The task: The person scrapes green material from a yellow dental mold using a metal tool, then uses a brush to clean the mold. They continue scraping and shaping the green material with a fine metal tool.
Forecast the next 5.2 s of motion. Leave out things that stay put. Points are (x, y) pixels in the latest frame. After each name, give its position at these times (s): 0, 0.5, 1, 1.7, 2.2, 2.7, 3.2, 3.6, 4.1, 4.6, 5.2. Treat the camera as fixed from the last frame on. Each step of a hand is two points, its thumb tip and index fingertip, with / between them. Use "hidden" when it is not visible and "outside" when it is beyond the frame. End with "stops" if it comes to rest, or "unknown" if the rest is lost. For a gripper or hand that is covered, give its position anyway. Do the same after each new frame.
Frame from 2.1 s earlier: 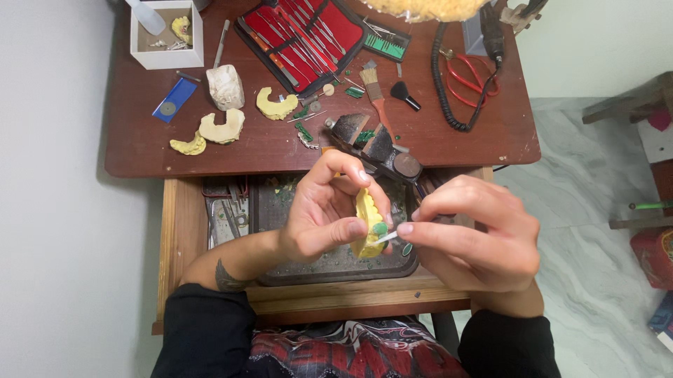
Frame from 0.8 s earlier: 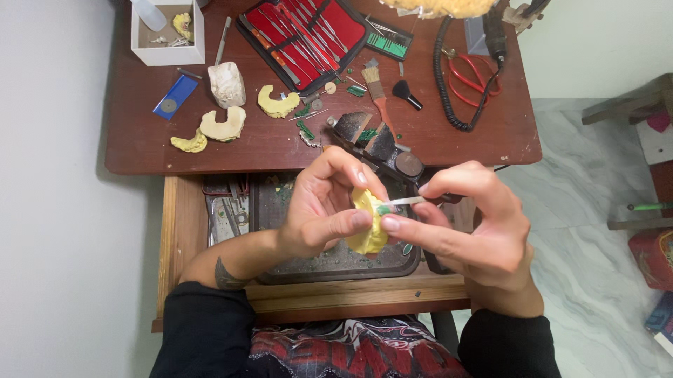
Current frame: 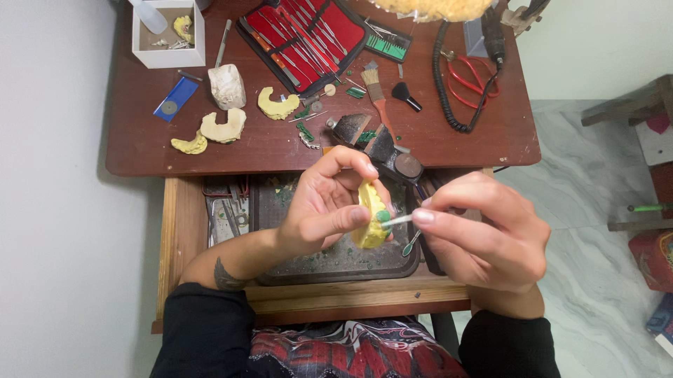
yellow dental mold: (370, 217) (370, 217) (367, 218) (357, 181) (364, 152) (358, 143) (360, 149) (362, 152) (375, 158) (380, 167) (360, 158)
green wax teeth piece: (383, 217) (382, 218) (381, 220) (373, 190) (376, 155) (371, 149) (372, 157) (373, 165) (386, 157) (378, 158) (371, 159)
pointed metal needle file: (403, 219) (397, 224) (395, 230) (502, 96) (448, 87) (461, 193) (476, 209) (465, 222) (464, 231) (485, 216) (480, 239)
small black makeup brush: (406, 97) (406, 97) (406, 97) (406, 97) (419, 85) (392, 180) (393, 154) (391, 200) (389, 203) (399, 157) (393, 208)
left hand: (367, 215)/(369, 177) (365, 214)/(367, 182) (365, 215)/(365, 183) (358, 200)/(353, 154) (360, 147)/(368, 118) (361, 137)/(369, 107) (364, 143)/(376, 114) (362, 150)/(374, 121) (375, 163)/(374, 153) (378, 169)/(375, 163) (354, 143)/(370, 121)
right hand: (429, 217)/(421, 216) (421, 218)/(408, 220) (423, 217)/(404, 227) (472, 104)/(472, 105) (429, 99)/(433, 94) (404, 179)/(402, 175) (411, 169)/(406, 164) (404, 200)/(403, 204) (400, 209)/(401, 207) (407, 186)/(410, 175) (406, 212)/(406, 210)

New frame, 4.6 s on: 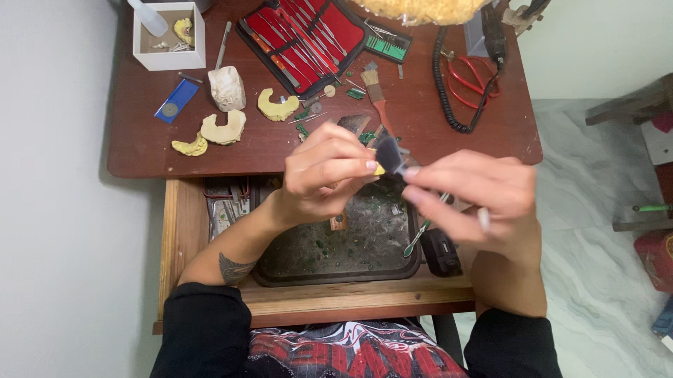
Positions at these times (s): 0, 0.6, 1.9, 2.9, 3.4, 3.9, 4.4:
yellow dental mold: (377, 169) (359, 160) (357, 163) (370, 202) (387, 217) (391, 222) (387, 218)
green wax teeth piece: (376, 160) (369, 161) (370, 163) (396, 198) (412, 222) (398, 229) (392, 221)
pointed metal needle file: (484, 218) (479, 241) (466, 233) (475, 172) (497, 224) (500, 232) (489, 216)
small black makeup brush: (394, 161) (389, 211) (380, 234) (412, 117) stops
left hand: (376, 171)/(372, 166) (352, 145)/(368, 123) (358, 145)/(373, 130) (368, 175)/(378, 168) (335, 186)/(371, 161) (381, 244)/(380, 212) (379, 239)/(382, 202)
right hand: (405, 188)/(408, 177) (404, 215)/(405, 212) (401, 241)/(393, 231) (389, 193)/(394, 167) (395, 207)/(407, 190) (396, 227)/(402, 200) (389, 233)/(396, 200)

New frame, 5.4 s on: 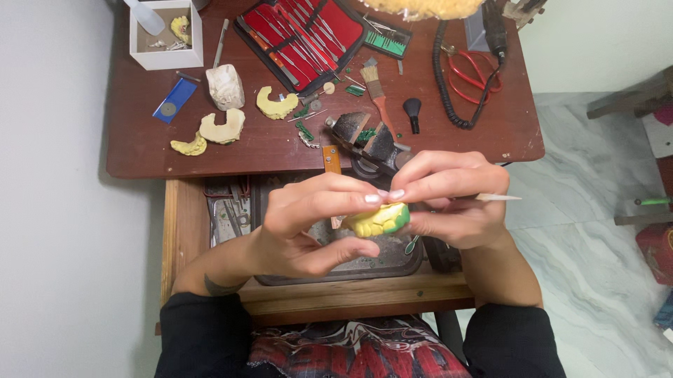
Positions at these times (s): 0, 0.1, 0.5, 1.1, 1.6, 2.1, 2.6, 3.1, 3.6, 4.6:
yellow dental mold: (379, 219) (379, 222) (387, 237) (392, 231) (382, 233) (379, 214) (382, 216) (379, 220) (382, 219) (368, 232)
green wax teeth piece: (400, 220) (399, 222) (404, 236) (405, 241) (400, 234) (394, 219) (394, 213) (395, 220) (398, 220) (389, 219)
pointed metal needle file: (485, 197) (483, 198) (486, 205) (502, 220) (494, 213) (495, 207) (490, 186) (487, 184) (499, 256) (477, 244)
left hand: (376, 251)/(372, 203) (374, 249)/(371, 206) (386, 262)/(381, 234) (380, 256)/(380, 238) (381, 275)/(370, 225) (371, 253)/(364, 203) (361, 243)/(369, 203) (364, 273)/(363, 212) (385, 254)/(364, 220) (360, 216)/(375, 209)
right hand: (396, 224)/(396, 195) (394, 225)/(390, 198) (396, 232)/(391, 210) (406, 242)/(403, 212) (396, 245)/(400, 210) (396, 247)/(399, 200) (410, 237)/(405, 203) (408, 236)/(402, 202) (399, 213)/(410, 200) (388, 216)/(385, 207)

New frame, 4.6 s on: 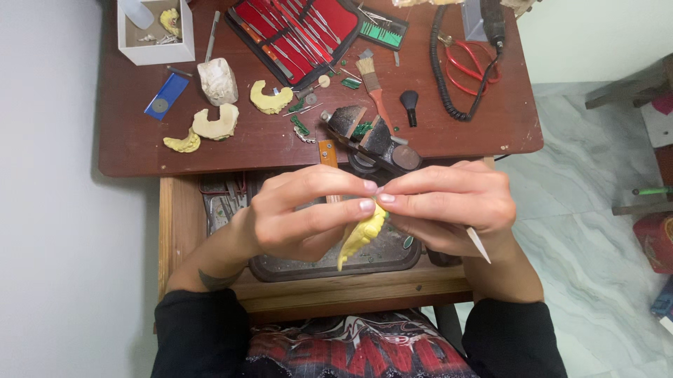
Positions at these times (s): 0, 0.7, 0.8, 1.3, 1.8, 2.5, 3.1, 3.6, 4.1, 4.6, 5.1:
yellow dental mold: (364, 230) (271, 122) (274, 142) (267, 137) (263, 131) stops
green wax teeth piece: (386, 215) (391, 192) (378, 197) (372, 208) (378, 213) (367, 220) (366, 217) (309, 164) (257, 127) (264, 126) (262, 131)
pointed metal needle file: (475, 239) (505, 207) (483, 214) (483, 239) (493, 248) (483, 247) (472, 242) (433, 73) (428, 107) hidden hidden
left hand: (356, 214)/(371, 206) (269, 128)/(281, 116) (278, 144)/(281, 134) (266, 140)/(268, 126) (378, 227)/(370, 215) (361, 226)/(358, 207) (359, 219)/(359, 202) (303, 177)/(293, 148) (256, 138)/(245, 102) (266, 140)/(252, 112) (264, 144)/(252, 117)
right hand: (385, 212)/(381, 203) (388, 203)/(407, 195) (377, 206)/(393, 201) (390, 203)/(389, 215) (381, 211)/(388, 222) (369, 229)/(383, 218) (367, 233)/(382, 217) (440, 91)/(430, 59) (431, 87)/(421, 83) (335, 51)/(337, 51) (321, 48)/(310, 53)

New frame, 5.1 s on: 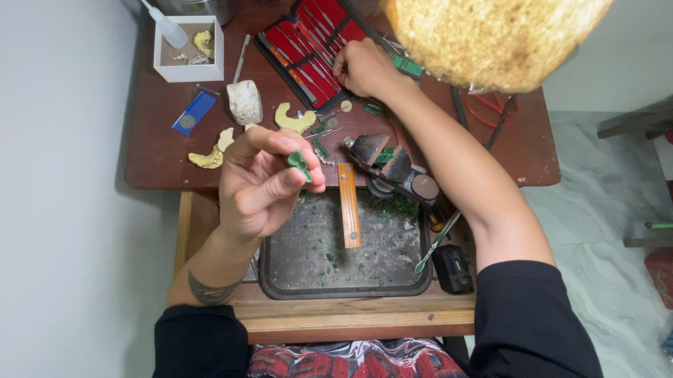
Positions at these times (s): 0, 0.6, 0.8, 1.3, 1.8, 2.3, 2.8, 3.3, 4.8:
green wax teeth piece: (300, 165) (266, 160) (271, 161) (272, 161) (272, 161) (270, 160) (272, 158) (269, 160) (277, 162)
left hand: (300, 176)/(291, 151) (265, 173)/(256, 145) (271, 172)/(260, 145) (271, 173)/(261, 145) (273, 173)/(262, 146) (268, 171)/(258, 144) (272, 168)/(261, 144) (268, 173)/(257, 145) (278, 172)/(268, 148)
right hand: (346, 74)/(335, 77) (343, 73)/(337, 77) (339, 76)/(339, 74) (336, 83)/(340, 77) (341, 84)/(351, 64) (344, 78)/(337, 72) (339, 80)/(346, 71) (340, 76)/(335, 74) (353, 96)/(366, 91)

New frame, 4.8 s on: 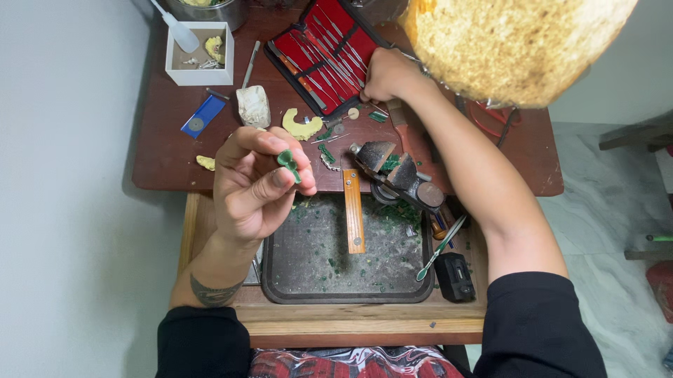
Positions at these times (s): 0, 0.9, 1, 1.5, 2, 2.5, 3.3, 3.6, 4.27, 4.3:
green wax teeth piece: (288, 165) (292, 162) (293, 163) (296, 164) (303, 164) (320, 156) (356, 221) (362, 231) (373, 257) (374, 258)
double-ended metal carving tool: hidden hidden hidden hidden hidden (412, 106) (478, 197) (460, 226) (486, 308) (487, 310)
left hand: (289, 174)/(279, 150) (291, 173)/(282, 150) (292, 173)/(284, 151) (295, 175)/(288, 151) (302, 174)/(296, 151) (322, 168)/(317, 141) (356, 234)/(352, 206) (364, 242)/(360, 213) (370, 276)/(365, 239) (371, 277)/(367, 243)
right hand: (360, 103)/(373, 97) (367, 82)/(364, 71) (357, 88)/(362, 65) (362, 87)/(366, 60) (354, 76)/(368, 81) (466, 68)/(469, 52) (487, 199)/(513, 187) (404, 237)/(423, 215) (424, 292)/(447, 289) (421, 292)/(442, 290)

